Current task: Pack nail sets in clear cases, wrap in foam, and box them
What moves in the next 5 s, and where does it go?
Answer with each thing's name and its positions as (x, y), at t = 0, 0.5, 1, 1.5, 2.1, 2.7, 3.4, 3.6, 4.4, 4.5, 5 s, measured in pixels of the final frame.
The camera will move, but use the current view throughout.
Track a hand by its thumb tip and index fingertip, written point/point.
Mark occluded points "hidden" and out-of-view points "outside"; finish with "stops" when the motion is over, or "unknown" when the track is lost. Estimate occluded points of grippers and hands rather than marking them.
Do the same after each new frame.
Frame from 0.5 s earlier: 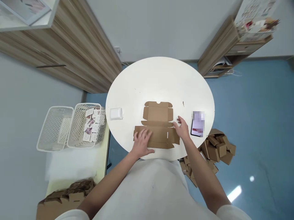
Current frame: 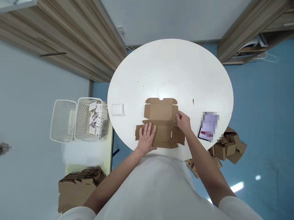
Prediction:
brown cardboard mailer box: (161, 124) (155, 135) (153, 137) (151, 137) (152, 138) (152, 139) (151, 139) (150, 139) (153, 138) (156, 138) (160, 139)
left hand: (156, 149)/(155, 127) (150, 152)/(154, 132) (143, 155)/(141, 133) (134, 146)/(132, 139) (133, 147)/(134, 142) (139, 152)/(138, 145) (137, 146)/(137, 143) (138, 146)/(137, 143) (145, 158)/(143, 137) (147, 159)/(145, 137) (154, 161)/(151, 138)
right hand: (178, 115)/(174, 115) (172, 133)/(170, 132) (158, 153)/(159, 137) (157, 153)/(158, 137) (157, 153)/(158, 136) (154, 153)/(156, 137) (152, 159)/(155, 139) (152, 159)/(154, 138) (169, 149)/(180, 141) (174, 150)/(181, 142) (171, 151)/(173, 146)

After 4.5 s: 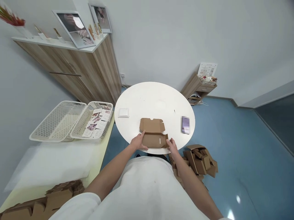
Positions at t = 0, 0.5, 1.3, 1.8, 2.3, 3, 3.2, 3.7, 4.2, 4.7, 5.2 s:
brown cardboard mailer box: (153, 134) (157, 134) (163, 126) (167, 121) stops
white foam-wrapped nail case: (124, 112) (124, 112) (124, 112) (124, 112) (124, 112) (124, 112) (124, 112) (123, 112) (130, 117) (163, 120) (168, 126)
left hand: (148, 150)/(145, 132) (154, 152)/(150, 134) (158, 141)/(153, 135) (162, 137)/(158, 127) (162, 138)/(154, 128) (141, 134)/(137, 127) (124, 124)/(120, 120) (122, 117)/(122, 115) (128, 121)/(130, 120) (161, 126)/(159, 123) (169, 134)/(165, 133)
right hand: (168, 141)/(171, 137) (166, 142)/(166, 141) (170, 139)/(171, 135) (170, 137)/(173, 130) (171, 137)/(174, 130) (150, 134)/(149, 131) (137, 125)/(138, 123) (126, 115)/(128, 114) (135, 121)/(137, 120) (166, 125)/(165, 124) (168, 134)/(166, 131)

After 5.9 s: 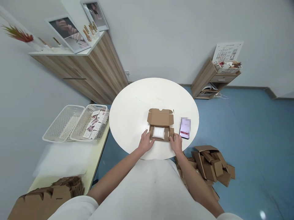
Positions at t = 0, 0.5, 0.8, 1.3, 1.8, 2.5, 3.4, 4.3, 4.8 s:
brown cardboard mailer box: (160, 125) (160, 124) (159, 123) (158, 124) (155, 123) stops
left hand: (154, 140)/(152, 133) (159, 147)/(164, 139) (163, 149)/(169, 140) (162, 148)/(168, 139) (162, 148)/(167, 141) (143, 127)/(140, 124) (139, 115)/(145, 119) (136, 117)/(146, 120) (139, 117)/(145, 118)
right hand: (172, 137)/(173, 133) (172, 140)/(172, 135) (170, 140)/(171, 136) (175, 139)/(173, 135) (165, 135)/(165, 133) (162, 134)/(164, 130) (171, 118)/(164, 122) (169, 120)/(163, 122) (162, 132)/(164, 121)

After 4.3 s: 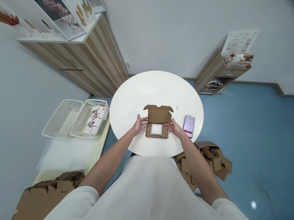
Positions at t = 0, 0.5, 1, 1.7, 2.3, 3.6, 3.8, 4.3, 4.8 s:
brown cardboard mailer box: (158, 122) (158, 121) (158, 122) (158, 127) (159, 129) (157, 131) stops
left hand: (138, 114)/(148, 118) (141, 115)/(148, 116) (138, 114)/(148, 117) (141, 121)/(148, 122) (148, 125)/(150, 126) (149, 134)/(147, 127) (148, 132)/(146, 125) (146, 132)/(147, 126) (147, 134)/(146, 128)
right hand: (173, 118)/(166, 121) (165, 130)/(167, 119) (167, 128)/(167, 118) (169, 132)/(168, 121) (168, 133)/(166, 128) (170, 132)/(169, 126) (170, 129)/(168, 126) (169, 131)/(168, 126) (167, 133)/(167, 127)

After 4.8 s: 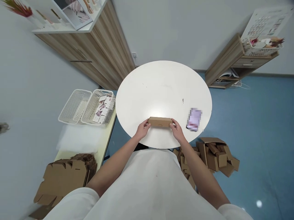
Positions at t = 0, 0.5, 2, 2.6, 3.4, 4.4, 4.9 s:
brown cardboard mailer box: (160, 123) (156, 133) (237, 209) hidden hidden hidden hidden
left hand: (150, 124)/(150, 119) (148, 134)/(147, 128) (230, 199)/(228, 187) (203, 165)/(200, 156) (134, 140)/(134, 135) (89, 132)/(92, 129) (100, 113)/(102, 111)
right hand: (171, 124)/(171, 119) (163, 141)/(169, 133) unknown

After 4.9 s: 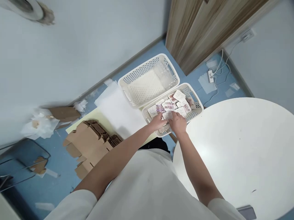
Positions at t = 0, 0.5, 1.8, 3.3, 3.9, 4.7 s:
clear case of red nails: (168, 116) (167, 114) outside outside outside (212, 202)
left hand: (168, 121)/(168, 115) (164, 119)/(164, 111) (190, 218)/(189, 207) outside outside (202, 204)/(217, 196)
right hand: (170, 119)/(171, 112) (170, 116)/(170, 109) outside outside outside (224, 207)/(219, 200)

